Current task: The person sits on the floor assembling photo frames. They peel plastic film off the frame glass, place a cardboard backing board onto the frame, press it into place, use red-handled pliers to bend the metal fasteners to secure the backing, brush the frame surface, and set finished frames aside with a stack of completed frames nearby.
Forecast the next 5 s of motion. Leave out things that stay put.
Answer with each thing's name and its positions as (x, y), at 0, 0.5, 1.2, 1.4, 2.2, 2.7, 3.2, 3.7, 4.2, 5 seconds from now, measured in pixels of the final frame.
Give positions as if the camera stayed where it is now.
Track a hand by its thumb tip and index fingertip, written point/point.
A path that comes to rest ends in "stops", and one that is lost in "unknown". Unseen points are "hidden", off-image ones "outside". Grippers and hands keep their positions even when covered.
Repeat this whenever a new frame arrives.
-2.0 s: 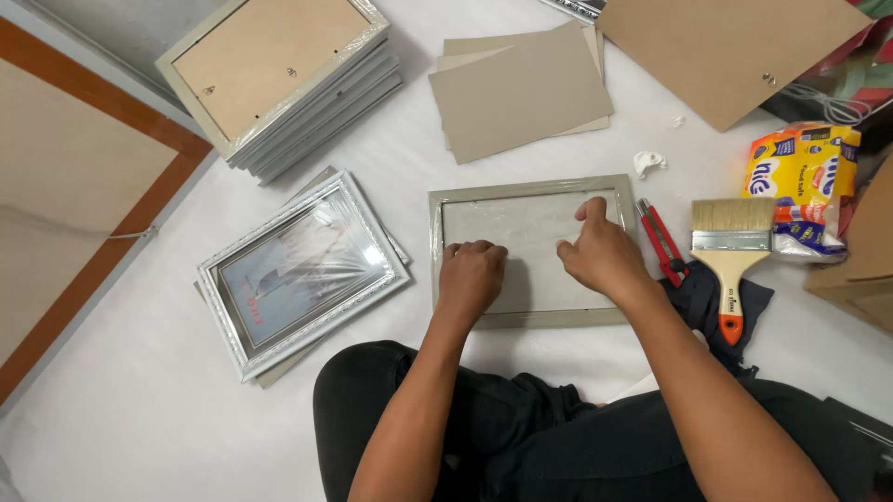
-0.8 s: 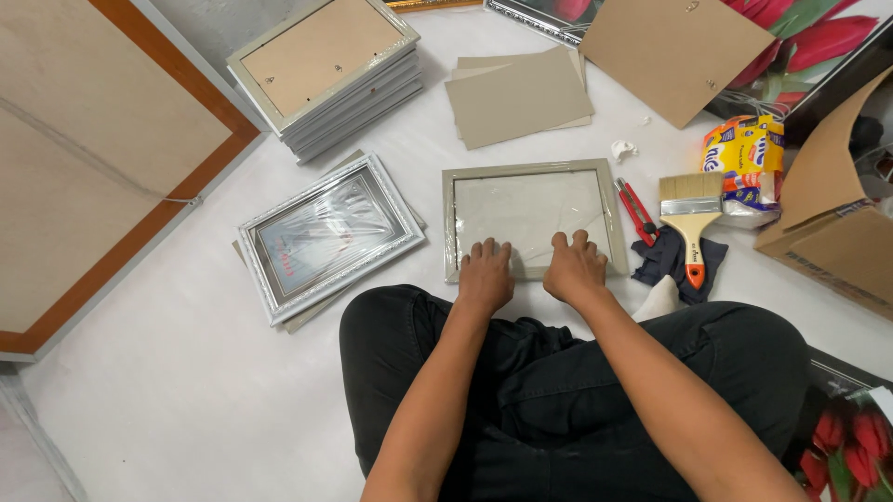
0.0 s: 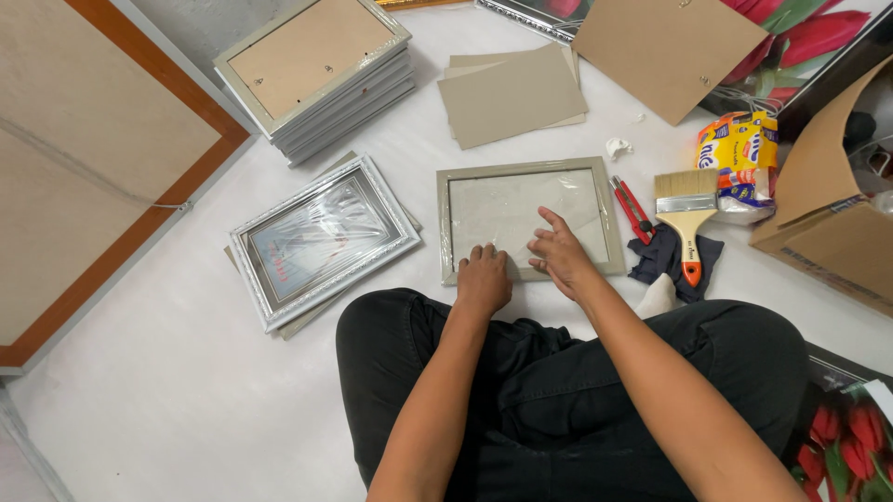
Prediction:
brown backing board with metal hangers: (668, 43) (668, 43) (668, 43) (668, 43) (668, 43) (668, 43) (649, 66) (637, 64) (593, 56) (526, 95)
left hand: (507, 281)/(499, 256) (505, 281)/(499, 260) (506, 275)/(495, 267) (506, 270)/(493, 264) (536, 285)/(529, 249) (536, 291)/(532, 257) (544, 263)/(526, 230) (549, 251)/(520, 219) (489, 162)/(447, 138) (450, 206)/(446, 210)
right hand: (529, 245)/(543, 208) (550, 222)/(561, 192) (572, 212)/(607, 188) (575, 205)/(614, 182) (562, 233)/(568, 214) (530, 223)/(552, 207) (670, 130)/(690, 133) (694, 105)/(694, 104) (680, 84)/(684, 90) (591, 183)/(601, 179)

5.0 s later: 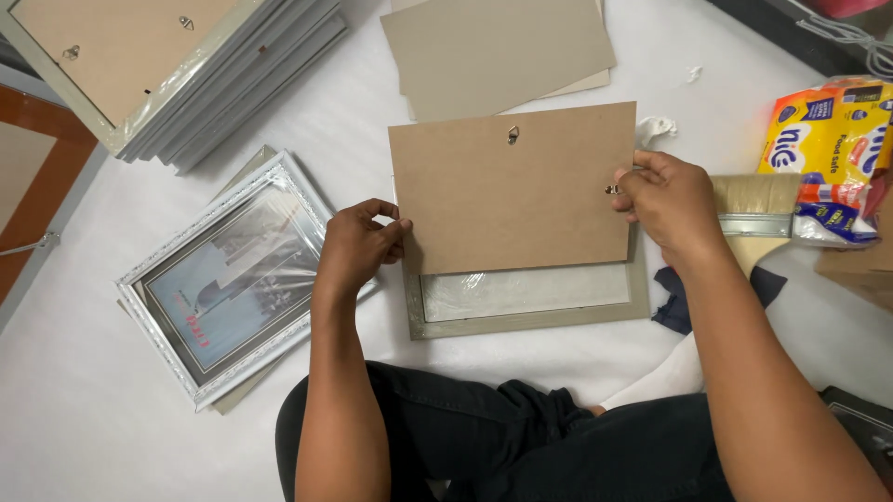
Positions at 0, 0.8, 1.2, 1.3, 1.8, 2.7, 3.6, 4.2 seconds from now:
brown backing board with metal hangers: (518, 190) (488, 216) (492, 242) (492, 250) (490, 258) (490, 258) (496, 263) (496, 267)
grey-beige photo frame with glass: (523, 257) (523, 257) (523, 257) (523, 257) (523, 257) (506, 250) stops
left hand: (405, 224)/(403, 223) (402, 234)/(403, 229) (403, 243)/(400, 226) (400, 251)/(402, 234) (397, 258)/(399, 244) (412, 231)/(403, 199) (416, 240)/(412, 197) (416, 238)/(412, 196)
right hand: (619, 175)/(633, 158) (596, 190)/(611, 175) (591, 219)/(608, 220) (590, 226)/(608, 240) (593, 242)/(623, 235) (564, 235)/(580, 178) (558, 240)/(582, 177) (570, 239)/(580, 180)

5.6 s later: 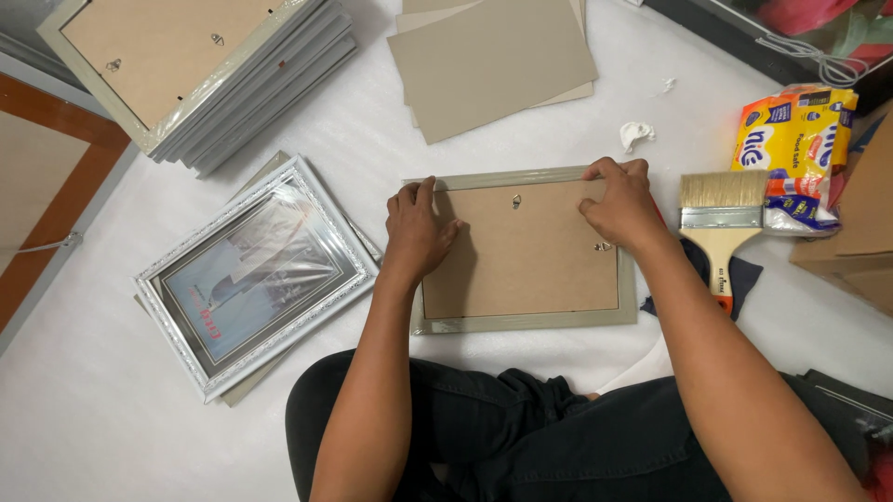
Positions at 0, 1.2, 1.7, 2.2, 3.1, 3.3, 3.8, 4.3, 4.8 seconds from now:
brown backing board with metal hangers: (520, 248) (431, 137) (456, 154) (488, 195) (662, 114) (622, 132) (547, 202) (529, 209) (528, 221)
grey-beige photo frame with glass: (520, 250) (526, 251) (529, 254) (528, 299) (521, 258) (526, 256) (531, 283) (527, 261) (527, 254)
left hand: (457, 223)/(432, 182) (286, 174)/(291, 181) (298, 172)/(295, 179) (338, 169)/(328, 171) (554, 288)/(540, 245) (584, 371)/(575, 301) (581, 372)/(573, 303) (596, 388)/(571, 300) (579, 370)/(570, 304)
right hand: (586, 210)/(585, 184) (584, 187)/(589, 165) (584, 176)/(592, 181) (596, 149)/(591, 156) (799, 105)/(769, 87) (745, 103)/(740, 100) (628, 154)/(639, 111) (599, 187)/(619, 141) (592, 199)/(593, 159)

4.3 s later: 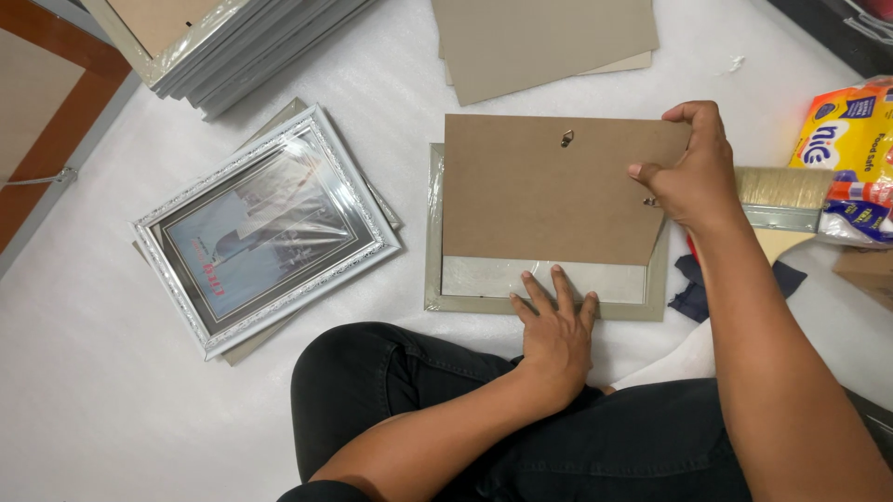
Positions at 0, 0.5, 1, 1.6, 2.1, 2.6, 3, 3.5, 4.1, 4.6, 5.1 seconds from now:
brown backing board with metal hangers: (557, 190) (552, 201) (550, 230) (548, 230) (542, 229) (544, 231) (548, 231) (549, 229) stops
grey-beige photo frame with glass: (544, 244) (545, 237) (548, 230) (548, 230) (542, 229) (544, 231) (548, 231) (549, 229) stops
left hand: (603, 384)/(587, 290) (588, 364)/(586, 294) (560, 301)/(562, 237) (553, 292)/(553, 241) (449, 224)/(431, 218) (460, 228)/(425, 201) (516, 254)/(491, 186) (506, 235)/(491, 183) (509, 215)/(489, 180) (511, 239)/(489, 183) (517, 243)/(483, 151)
right hand: (640, 172)/(672, 121) (628, 185)/(635, 138) (618, 209)/(625, 163) (627, 206)/(654, 162) (651, 197)/(655, 165) (611, 215)/(627, 169) (586, 246)/(605, 169) (588, 243)/(608, 167) (581, 243)/(617, 164) (585, 240)/(626, 159) (586, 236)/(624, 167)

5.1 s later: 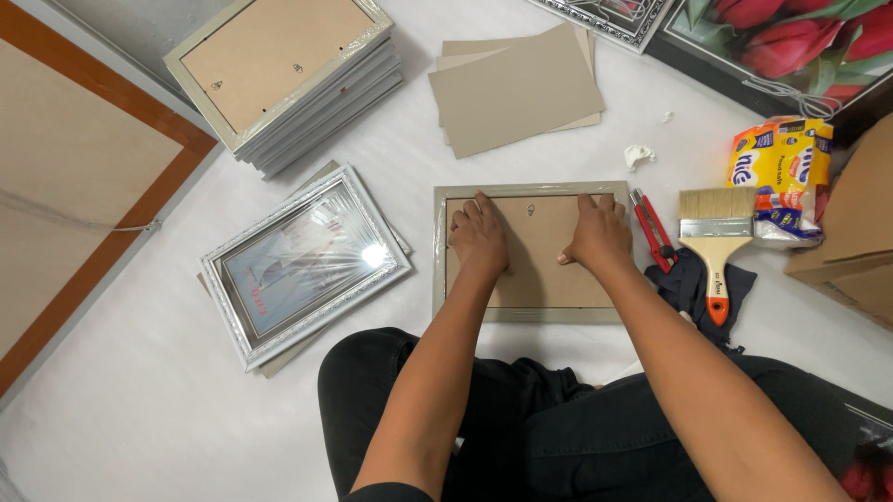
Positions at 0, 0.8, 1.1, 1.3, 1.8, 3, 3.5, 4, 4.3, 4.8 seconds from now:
brown backing board with metal hangers: (532, 251) (530, 250) (530, 251) (530, 250) (530, 249) (531, 232) (531, 234) (527, 234) (528, 235) (522, 226)
grey-beige photo frame with glass: (532, 251) (530, 250) (530, 251) (530, 250) (530, 249) (530, 229) (531, 231) (527, 231) (528, 232) (522, 223)
left hand: (508, 270)/(474, 198) (504, 264)/(473, 196) (505, 267)/(475, 198) (506, 267)/(475, 199) (504, 265)/(475, 202) (492, 268)/(444, 233) (492, 268)/(438, 230) (492, 268)/(441, 228) (493, 271)/(436, 228) (478, 285)/(424, 230)
right hand: (563, 259)/(584, 202) (560, 259)/(587, 195) (561, 258)/(587, 197) (562, 258)/(585, 199) (561, 258)/(584, 207) (571, 259)/(621, 230) (569, 260)/(621, 228) (567, 259)/(614, 226) (568, 261)/(613, 228) (571, 280)/(616, 234)

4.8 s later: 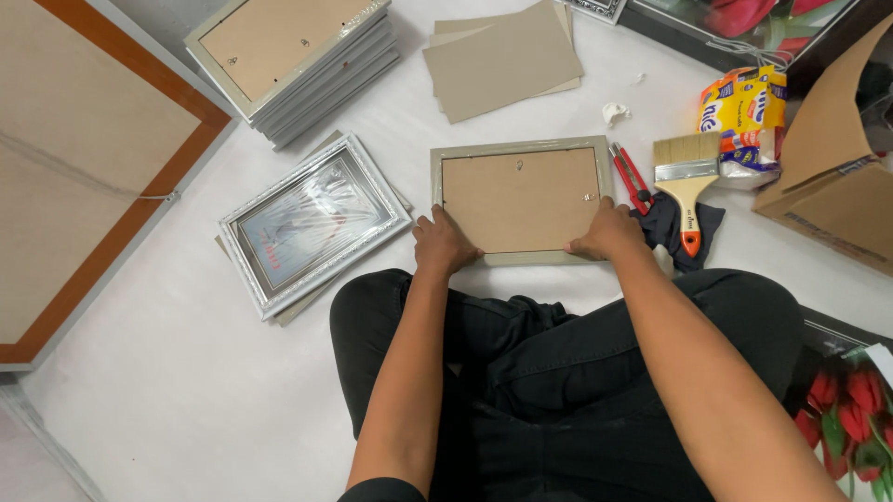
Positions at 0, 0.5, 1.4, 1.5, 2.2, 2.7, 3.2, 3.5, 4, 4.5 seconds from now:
grey-beige photo frame with glass: (522, 201) (520, 201) (519, 201) (519, 201) (520, 202) (519, 203) (520, 213) (526, 219) (519, 218) (519, 220)
left hand: (484, 256)/(435, 210) (476, 255)/(439, 217) (471, 255)/(436, 212) (470, 256)/(434, 213) (471, 255)/(435, 213) (476, 251)/(435, 214) (438, 205)/(419, 195) (442, 211)/(427, 211) (442, 216)/(438, 218) (441, 219)/(439, 219)
right hand: (568, 249)/(606, 209) (567, 248)/(602, 210) (568, 246)/(602, 211) (567, 246)/(601, 211) (566, 246)/(602, 213) (566, 249)/(601, 213) (607, 203)/(619, 182) (615, 203)/(610, 188) (614, 218)/(603, 216) (605, 219)/(607, 222)

